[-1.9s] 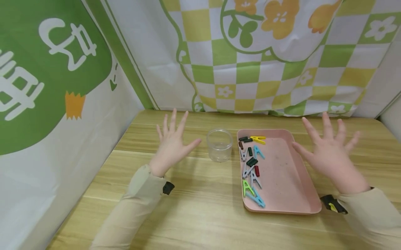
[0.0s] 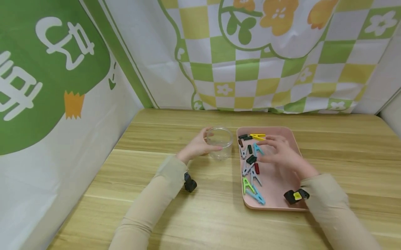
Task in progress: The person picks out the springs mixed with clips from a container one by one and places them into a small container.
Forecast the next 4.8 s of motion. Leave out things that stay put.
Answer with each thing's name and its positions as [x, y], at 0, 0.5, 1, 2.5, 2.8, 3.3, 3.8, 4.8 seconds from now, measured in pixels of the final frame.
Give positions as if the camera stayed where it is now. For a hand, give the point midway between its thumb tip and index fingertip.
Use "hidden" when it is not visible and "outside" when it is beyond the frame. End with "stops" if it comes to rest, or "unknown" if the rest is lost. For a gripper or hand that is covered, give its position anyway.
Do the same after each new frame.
right hand: [251, 152] [251, 164] stops

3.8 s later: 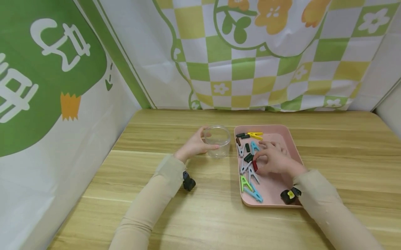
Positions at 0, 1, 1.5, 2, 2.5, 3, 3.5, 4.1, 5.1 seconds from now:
red spring: [255, 166] [254, 164] [254, 161] [254, 155] [251, 145] [245, 137] [236, 131] [227, 129] hidden
right hand: [249, 167] [248, 165] [248, 163] [249, 157] [246, 147] [240, 139] [230, 133] [221, 131] [217, 132]

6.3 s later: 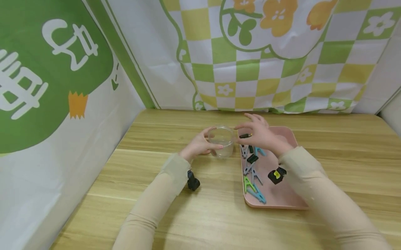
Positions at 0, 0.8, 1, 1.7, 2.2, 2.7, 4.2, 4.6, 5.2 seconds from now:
right hand: [230, 135] [244, 141] [247, 144] [251, 154] [251, 158] stops

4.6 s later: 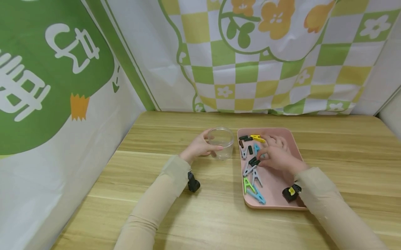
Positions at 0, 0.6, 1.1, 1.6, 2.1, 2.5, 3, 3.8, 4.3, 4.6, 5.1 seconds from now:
dark green spring: [255, 163] [255, 162] [255, 160] [255, 158] [255, 156] [256, 154] [255, 150] [244, 137] [236, 135] [233, 133] [228, 133]
right hand: [252, 162] [252, 161] [252, 159] [251, 158] [251, 157] [253, 154] [252, 149] [242, 138] [234, 135] [230, 133] [225, 134]

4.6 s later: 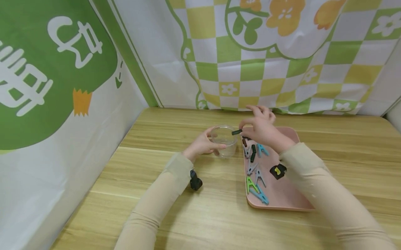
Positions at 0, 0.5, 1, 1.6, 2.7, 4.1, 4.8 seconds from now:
dark green spring: [237, 132] [232, 131] [229, 131] [228, 132] hidden hidden hidden
right hand: [234, 132] [229, 132] [226, 132] [225, 132] [231, 130] [246, 142] [250, 146]

